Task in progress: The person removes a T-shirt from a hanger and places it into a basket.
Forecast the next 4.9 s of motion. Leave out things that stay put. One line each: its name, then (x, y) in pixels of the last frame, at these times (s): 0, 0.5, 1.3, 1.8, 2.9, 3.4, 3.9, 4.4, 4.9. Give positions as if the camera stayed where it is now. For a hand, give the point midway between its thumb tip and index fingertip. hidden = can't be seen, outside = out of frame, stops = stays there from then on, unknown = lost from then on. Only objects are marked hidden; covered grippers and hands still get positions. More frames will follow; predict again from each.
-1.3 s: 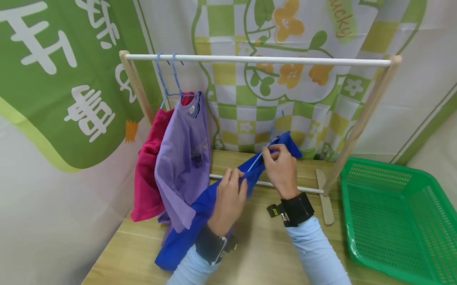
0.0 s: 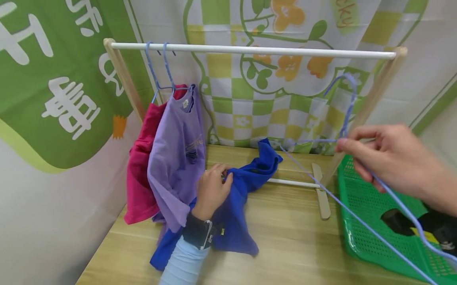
blue T-shirt: (232, 202) (237, 200) (237, 205) (240, 202) (400, 237) outside (427, 226) stops
purple T-shirt: (177, 154) (177, 154) (177, 154) (177, 154) (177, 154) (177, 154) (177, 154) (177, 154) (188, 172)
light blue wire hanger: (361, 182) (348, 134) (326, 129) stops
left hand: (227, 170) (225, 171) (225, 181) (224, 197) (364, 236) (419, 195) (295, 203) (191, 131) (155, 118)
right hand: (326, 147) (327, 92) (269, 170) (225, 202) (363, 237) (421, 188) (352, 150) (329, 131) (331, 134)

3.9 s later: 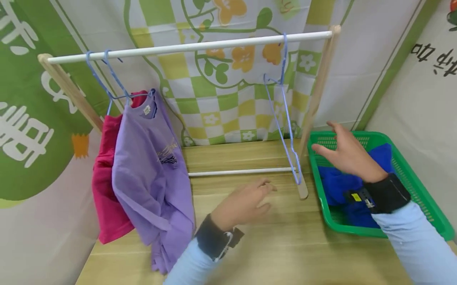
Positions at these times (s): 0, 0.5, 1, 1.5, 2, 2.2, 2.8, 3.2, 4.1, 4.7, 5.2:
purple T-shirt: (154, 174) (154, 174) (154, 180) (154, 173) (183, 190) (192, 190) (189, 198) (189, 203) (197, 198) (201, 196) (201, 194)
light blue wire hanger: (129, 98) (129, 98) (124, 98) (125, 90) (185, 143) (204, 158) (234, 167) (230, 166) (264, 201) (295, 152) (265, 119)
left hand: (266, 193) (143, 139) (106, 131) (100, 131) (162, 177) (184, 186) (212, 202) (214, 210) (205, 186) (205, 181) (195, 183)
right hand: (314, 132) (291, 117) (294, 119) (294, 117) (294, 119) (292, 128) (220, 177) (220, 159) (240, 175) (257, 105) (248, 91)

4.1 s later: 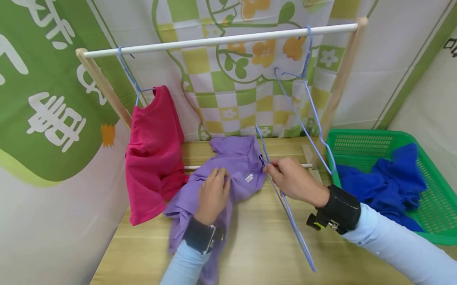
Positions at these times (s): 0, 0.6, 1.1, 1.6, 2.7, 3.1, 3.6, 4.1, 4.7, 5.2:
purple T-shirt: (214, 190) (217, 188) (216, 187) (215, 190) (221, 202) (239, 211) (339, 229) (418, 177) (384, 180) (384, 180)
pink-red T-shirt: (155, 154) (155, 154) (155, 154) (155, 154) (155, 154) (155, 154) (155, 154) (155, 154) (155, 154) (165, 148)
light blue wire hanger: (282, 194) (319, 143) (287, 112) (265, 112) stops
left hand: (223, 178) (223, 174) (212, 176) (208, 175) (228, 194) (248, 199) (338, 220) (401, 167) (251, 161) (142, 117)
right hand: (259, 168) (284, 97) (271, 84) (239, 155) (229, 195) (243, 202) (341, 226) (418, 155) (322, 126) (311, 118)

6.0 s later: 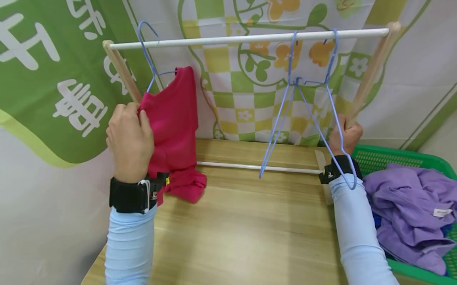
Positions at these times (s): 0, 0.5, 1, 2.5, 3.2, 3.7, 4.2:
pink-red T-shirt: (171, 135) (191, 165) (203, 175) (208, 187) (216, 186) stops
light blue wire hanger: (155, 77) (190, 129) (225, 165) (242, 170) (282, 227) (326, 265) (369, 208)
left hand: (139, 109) (168, 163) (203, 192) (221, 217) (214, 170) stops
right hand: (331, 122) (332, 123) (321, 142) (235, 145) (258, 200) (312, 249) (330, 156)

